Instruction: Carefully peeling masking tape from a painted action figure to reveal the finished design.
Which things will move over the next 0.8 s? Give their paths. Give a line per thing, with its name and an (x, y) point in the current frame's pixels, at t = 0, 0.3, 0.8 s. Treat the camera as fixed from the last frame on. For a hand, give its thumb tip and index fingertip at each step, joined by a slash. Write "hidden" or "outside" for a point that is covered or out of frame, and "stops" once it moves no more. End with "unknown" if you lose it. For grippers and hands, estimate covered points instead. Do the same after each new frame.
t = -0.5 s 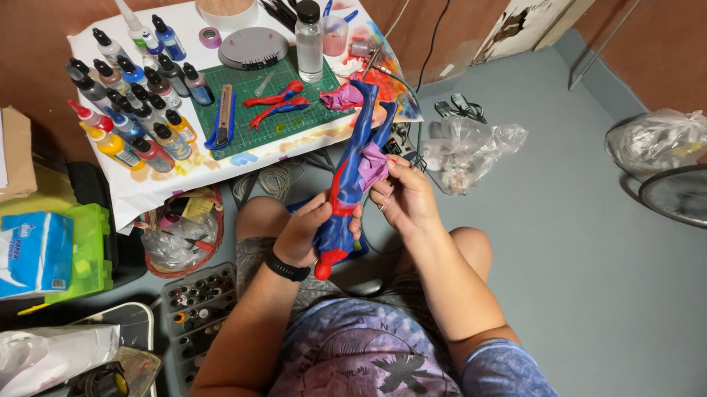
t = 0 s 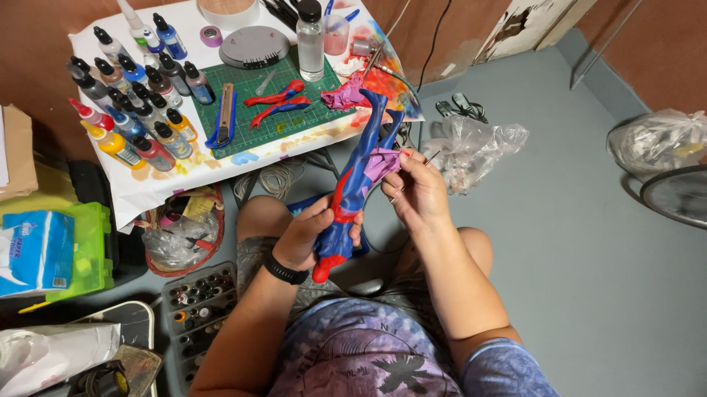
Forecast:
piece of pink masking tape: (382, 164) (398, 145) (402, 142)
thin dark pointed tool: (432, 157) (451, 145) (456, 142)
right hand: (402, 157)/(401, 155) (421, 141)/(419, 141) (424, 139)/(426, 140)

